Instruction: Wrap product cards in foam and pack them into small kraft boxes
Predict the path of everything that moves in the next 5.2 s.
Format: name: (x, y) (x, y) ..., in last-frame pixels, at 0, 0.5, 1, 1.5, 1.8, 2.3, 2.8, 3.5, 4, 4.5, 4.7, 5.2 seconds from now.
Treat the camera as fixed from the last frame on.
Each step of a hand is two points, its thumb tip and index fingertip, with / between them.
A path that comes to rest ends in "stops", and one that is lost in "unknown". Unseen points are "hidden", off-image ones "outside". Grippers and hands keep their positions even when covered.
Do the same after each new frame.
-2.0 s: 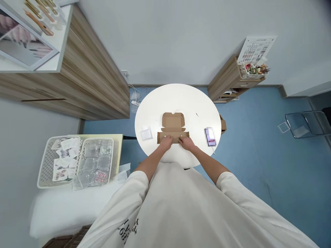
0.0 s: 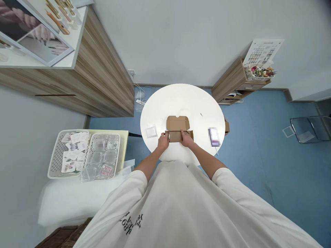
left hand: (168, 140)/(168, 135) (172, 144)/(174, 138) (170, 143)/(174, 137) (169, 144)/(171, 141) (170, 143)/(171, 139) (171, 142)/(175, 132) stops
right hand: (181, 142)/(182, 129) (181, 142)/(182, 129) (181, 142)/(182, 129) (181, 142)/(182, 129) (181, 142)/(182, 129) (183, 142)/(183, 131) (191, 141)/(192, 131) (190, 139)/(187, 133) (182, 141)/(184, 136) (182, 142)/(185, 139) (184, 142)/(185, 138) (184, 142)/(183, 131)

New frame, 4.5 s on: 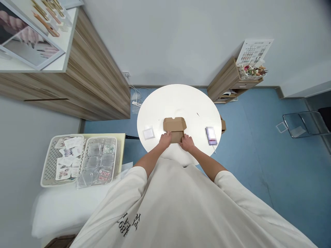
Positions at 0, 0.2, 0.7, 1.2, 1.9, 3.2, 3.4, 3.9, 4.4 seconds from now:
foam-wrapped card packet: (148, 134) (148, 134) (148, 134) (148, 133) (155, 129) (178, 137) stops
left hand: (169, 143)/(173, 132) (169, 143)/(172, 133) (169, 143)/(172, 133) (148, 134)/(142, 132) (154, 132)/(152, 131) (170, 138)/(172, 134) (165, 132)/(162, 127) (172, 130)/(169, 127) (163, 121)/(166, 124)
right hand: (180, 143)/(182, 140) (181, 143)/(182, 138) (182, 142)/(180, 131) (182, 142)/(180, 132) (182, 142)/(180, 132) (183, 139)/(182, 130) (186, 132)/(188, 127) (183, 129)/(183, 128) (193, 123)/(184, 125)

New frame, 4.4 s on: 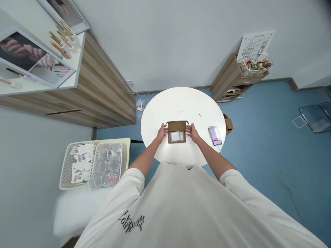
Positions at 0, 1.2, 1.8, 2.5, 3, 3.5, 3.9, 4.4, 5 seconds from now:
small kraft mailer box: (177, 133) (176, 136) (177, 131) (177, 133) (177, 132) (177, 133) (177, 133) (176, 141) (177, 141)
left hand: (164, 124)/(168, 127) (170, 145)/(169, 136) (168, 135)/(168, 130) (168, 135)/(171, 130) (171, 140)/(170, 131) (166, 140)/(165, 132) (167, 133)/(167, 130) (170, 148)/(168, 141) (173, 148)/(171, 141)
right hand: (193, 124)/(185, 126) (184, 143)/(185, 134) (186, 134)/(185, 129) (187, 133)/(185, 128) (184, 138)/(185, 129) (187, 139)/(188, 130) (187, 131)/(187, 129) (185, 145)/(187, 140) (184, 147)/(185, 141)

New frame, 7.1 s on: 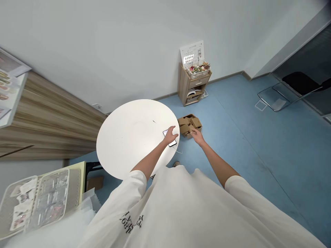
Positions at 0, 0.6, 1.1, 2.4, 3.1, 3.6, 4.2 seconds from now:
clear hinged plastic case: hidden hidden hidden hidden (31, 231) (26, 232) (26, 212)
left hand: (178, 135)/(176, 127) (163, 142)/(160, 134) (138, 154)/(134, 146) (82, 199)/(79, 193) (19, 241)/(8, 237) (23, 240)/(11, 239) (31, 218)/(17, 214)
right hand: (191, 132)/(191, 129) (176, 137)/(175, 133) (151, 145)/(151, 142) (91, 182)/(91, 181) (33, 225)/(34, 222) (23, 232)/(28, 222) (31, 210)/(31, 203)

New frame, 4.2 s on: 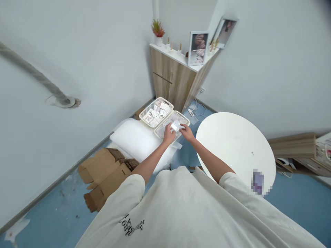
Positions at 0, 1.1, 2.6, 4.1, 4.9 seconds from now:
clear hinged plastic case: (176, 127) (231, 159) (233, 161) (234, 158) (234, 155)
left hand: (174, 132)/(172, 123) (230, 164)/(228, 156) (231, 163)/(231, 157) (231, 158)/(230, 154) (227, 163)/(227, 158)
right hand: (180, 129)/(179, 124) (234, 167)/(232, 162) (238, 167)/(235, 163) (239, 163)/(235, 161) (234, 167)/(232, 162)

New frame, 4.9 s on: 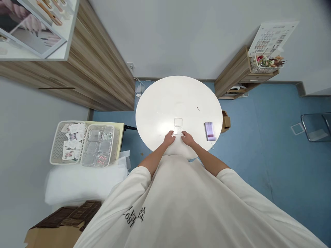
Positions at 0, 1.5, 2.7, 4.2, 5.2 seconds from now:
press-on nail product card: hidden hidden (70, 141) (153, 129) (178, 130)
left hand: (175, 138)/(174, 132) (73, 149)/(73, 145) (79, 141)/(72, 139) (152, 133)/(151, 126) (175, 135)/(174, 130)
right hand: (183, 137)/(181, 132) (104, 148)/(101, 147) (93, 145)/(91, 145) (157, 130)/(157, 129) (183, 133)/(182, 134)

